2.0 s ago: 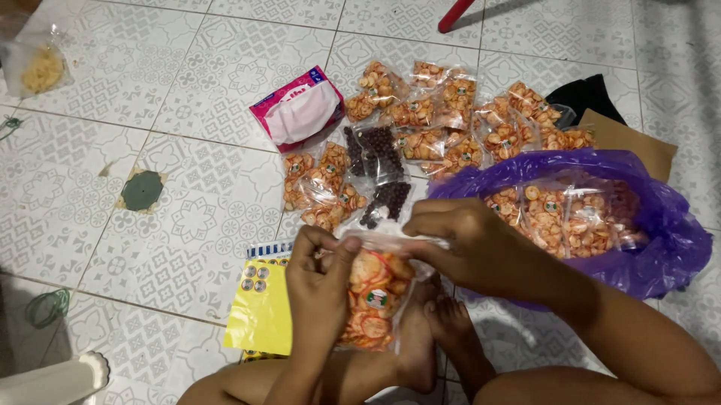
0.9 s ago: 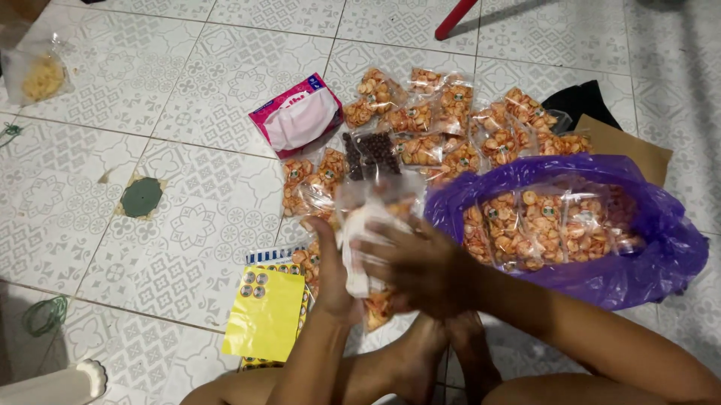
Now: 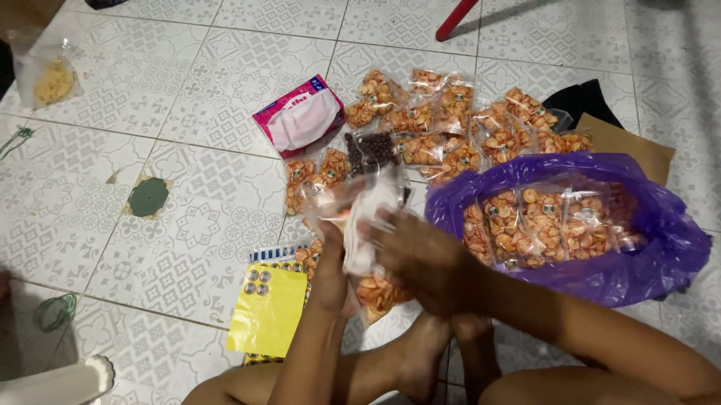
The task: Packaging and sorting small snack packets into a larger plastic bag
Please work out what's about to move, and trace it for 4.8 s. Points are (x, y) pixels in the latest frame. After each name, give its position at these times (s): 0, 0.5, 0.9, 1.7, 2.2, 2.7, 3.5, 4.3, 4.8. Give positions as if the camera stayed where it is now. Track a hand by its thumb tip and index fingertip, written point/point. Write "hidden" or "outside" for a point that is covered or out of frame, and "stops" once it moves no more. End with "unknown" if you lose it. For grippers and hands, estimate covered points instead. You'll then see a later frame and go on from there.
clear zip packet of orange snacks: (366, 247) (370, 228) (361, 205) (371, 217) (460, 208) (569, 219) (534, 211) stops
clear zip packet of orange snacks: (309, 261) (309, 261) (309, 261) (309, 261) (309, 261) (309, 261) (309, 261) (331, 276) (345, 276)
crumpled white tissue: (370, 225) (421, 204) (374, 207) (363, 251) (490, 256) (578, 259) (450, 271) (423, 298) (407, 314)
left hand: (323, 221)/(381, 204) (324, 198)/(363, 188) (343, 211)/(350, 184) (349, 213)/(386, 198) (431, 215)/(417, 188) (460, 223)/(448, 195) (347, 247)/(345, 238) (339, 292)/(307, 282) (347, 282)/(340, 266)
right hand: (399, 291)/(375, 266) (448, 208)/(431, 179) (387, 260)/(371, 229) (412, 295)/(365, 284) (457, 247)/(461, 197) (546, 217)/(574, 203) (429, 243)/(420, 237) (350, 296)/(357, 301) (382, 303)/(375, 292)

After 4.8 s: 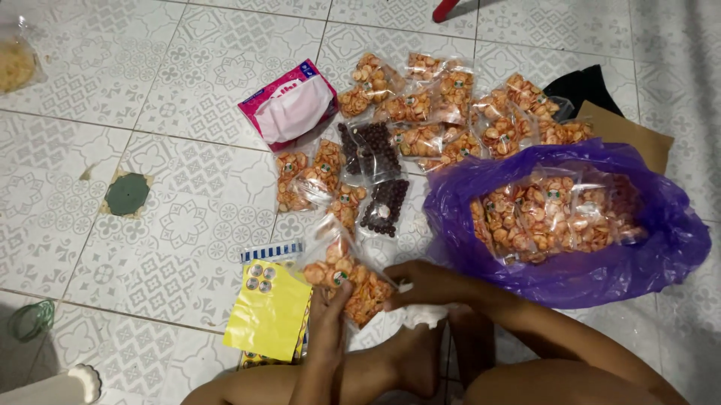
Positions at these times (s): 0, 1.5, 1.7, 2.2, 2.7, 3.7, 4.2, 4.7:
clear zip packet of orange snacks: (347, 279) (356, 227) (381, 233) (393, 241) (385, 227) (396, 214) (377, 220) (374, 234)
crumpled white tissue: (411, 315) (449, 268) (446, 218) (449, 240) (491, 165) (440, 237) (393, 273) (389, 281)
left hand: (349, 284)/(339, 265) (349, 225)/(358, 204) (380, 231)/(376, 224) (386, 222)/(394, 218) (346, 206)/(389, 184) (393, 223)/(353, 188) (340, 225)/(420, 227) (338, 235)/(387, 230)
right hand: (386, 304)/(377, 292) (464, 273)/(425, 251) (428, 223)/(421, 189) (409, 209)/(407, 212) (502, 175)/(501, 145) (408, 244)/(409, 214) (386, 328)/(368, 299) (395, 315)/(371, 305)

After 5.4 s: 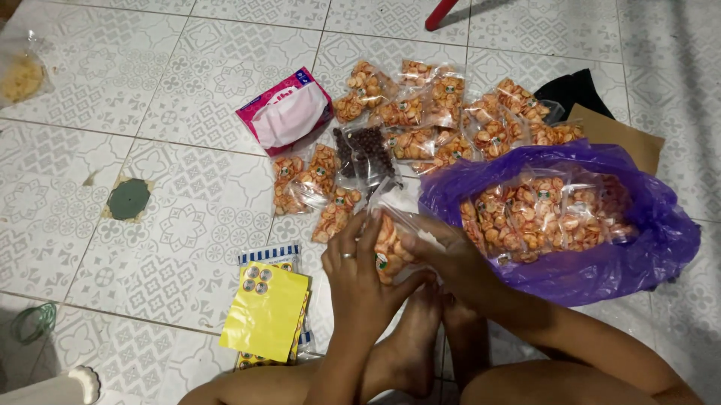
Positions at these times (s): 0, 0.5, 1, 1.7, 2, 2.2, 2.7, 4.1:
clear zip packet of orange snacks: (389, 239) (401, 279) (392, 267) (369, 274) (383, 281) (387, 289) (382, 289) (373, 304)
crumpled white tissue: (410, 214) (441, 223) (428, 212) (429, 210) (486, 241) (395, 255) (437, 217) (400, 248)
left hand: (425, 270)/(376, 215) (374, 251)/(385, 238) (354, 253)/(372, 222) (327, 258)/(344, 222) (336, 256)/(354, 222) (342, 262)/(360, 229) (353, 268)/(365, 232) (344, 269)/(339, 273)
right hand: (407, 242)/(393, 218) (420, 237)/(424, 224) (431, 264)/(426, 232) (461, 215)/(437, 192) (522, 233)/(505, 224) (411, 265)/(416, 252) (442, 205)/(423, 202) (383, 270)/(377, 264)

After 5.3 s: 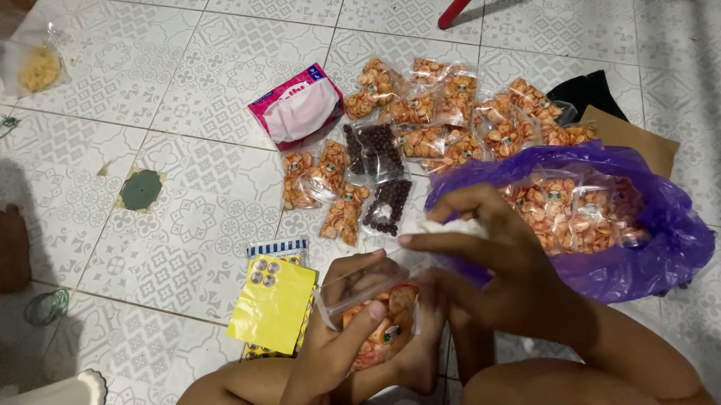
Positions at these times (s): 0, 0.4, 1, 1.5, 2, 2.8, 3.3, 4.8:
clear zip packet of orange snacks: (377, 315) (378, 320) (375, 321) (376, 323) (380, 322) (380, 320) (382, 319) (386, 349)
crumpled white tissue: (453, 231) (447, 244) (443, 248) (438, 254) (434, 257) (419, 258) stops
left hand: (381, 306)/(380, 258) (383, 310)/(380, 265) (383, 309)/(378, 263) (387, 317)/(378, 274) (392, 320)/(382, 279) (395, 322)/(384, 287) (401, 321)/(390, 289) (346, 308)/(350, 301)
right hand: (422, 272)/(412, 239) (408, 287)/(399, 252) (408, 290)/(398, 253) (407, 290)/(398, 260) (411, 289)/(402, 269) (413, 290)/(410, 277) (405, 287)/(400, 268) (394, 284)/(386, 266)

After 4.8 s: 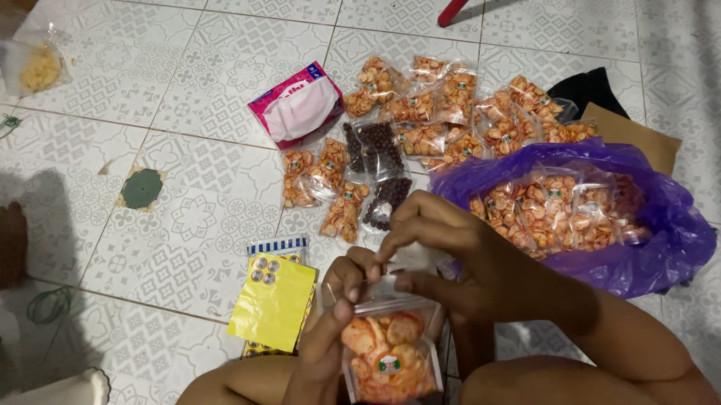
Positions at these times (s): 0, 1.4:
clear zip packet of orange snacks: (386, 349) (371, 344)
left hand: (346, 307)/(350, 300) (375, 286)/(376, 269)

